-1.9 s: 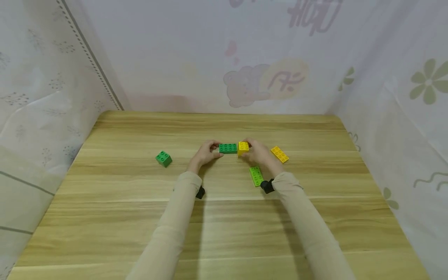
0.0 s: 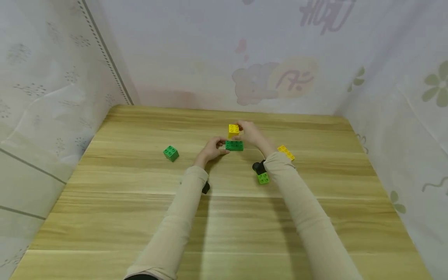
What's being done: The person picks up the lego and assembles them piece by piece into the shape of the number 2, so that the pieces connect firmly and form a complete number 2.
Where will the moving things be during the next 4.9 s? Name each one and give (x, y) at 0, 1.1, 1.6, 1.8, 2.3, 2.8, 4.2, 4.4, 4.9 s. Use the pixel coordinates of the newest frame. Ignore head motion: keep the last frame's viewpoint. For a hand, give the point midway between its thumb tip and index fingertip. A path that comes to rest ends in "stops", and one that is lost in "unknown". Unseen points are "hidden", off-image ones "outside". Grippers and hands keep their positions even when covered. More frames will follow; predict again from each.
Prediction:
yellow square lego brick: (234, 131) (231, 138) stops
right hand: (227, 131) (224, 139) (224, 142) (224, 142) (224, 143) (224, 143) (259, 156) (262, 167) (258, 177)

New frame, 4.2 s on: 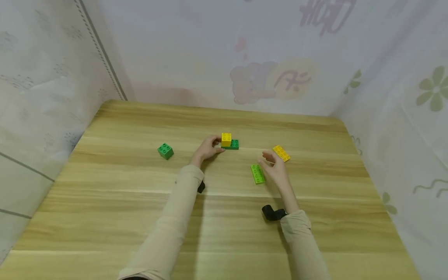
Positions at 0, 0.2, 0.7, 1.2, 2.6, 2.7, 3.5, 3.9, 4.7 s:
lime green flat lego plate: (258, 173) (258, 173) (259, 172) (259, 173) (268, 165) (267, 165) (265, 157) (263, 154) (250, 142)
right hand: (256, 156) (259, 167) (255, 177) (255, 180) (266, 173) (266, 173) (263, 164) (263, 161) (251, 148)

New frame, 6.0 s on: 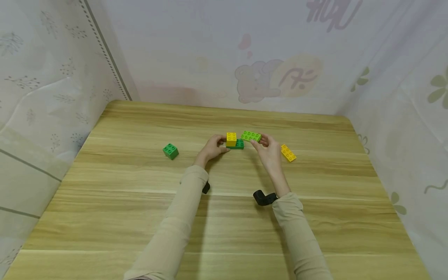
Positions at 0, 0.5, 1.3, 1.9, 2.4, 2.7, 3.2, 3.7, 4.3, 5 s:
lime green flat lego plate: (251, 136) (246, 134) (241, 134) (238, 134) stops
right hand: (250, 136) (244, 134) (240, 134) (237, 133) (238, 134) (238, 134) (237, 133) (231, 134) (229, 135) (227, 136)

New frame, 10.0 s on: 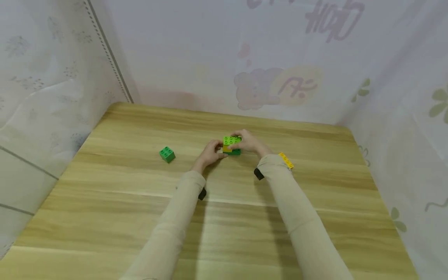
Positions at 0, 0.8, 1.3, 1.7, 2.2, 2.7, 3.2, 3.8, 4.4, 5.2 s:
green square lego brick: (167, 154) (167, 154) (167, 154) (167, 154) (167, 154) (167, 153) (168, 154) (186, 128) (201, 122) (232, 125)
left hand: (221, 150) (220, 150) (220, 151) (209, 158) (168, 144) (160, 154) (161, 156) (179, 132) (195, 125) (225, 128)
right hand: (223, 142) (232, 141) (233, 142) stops

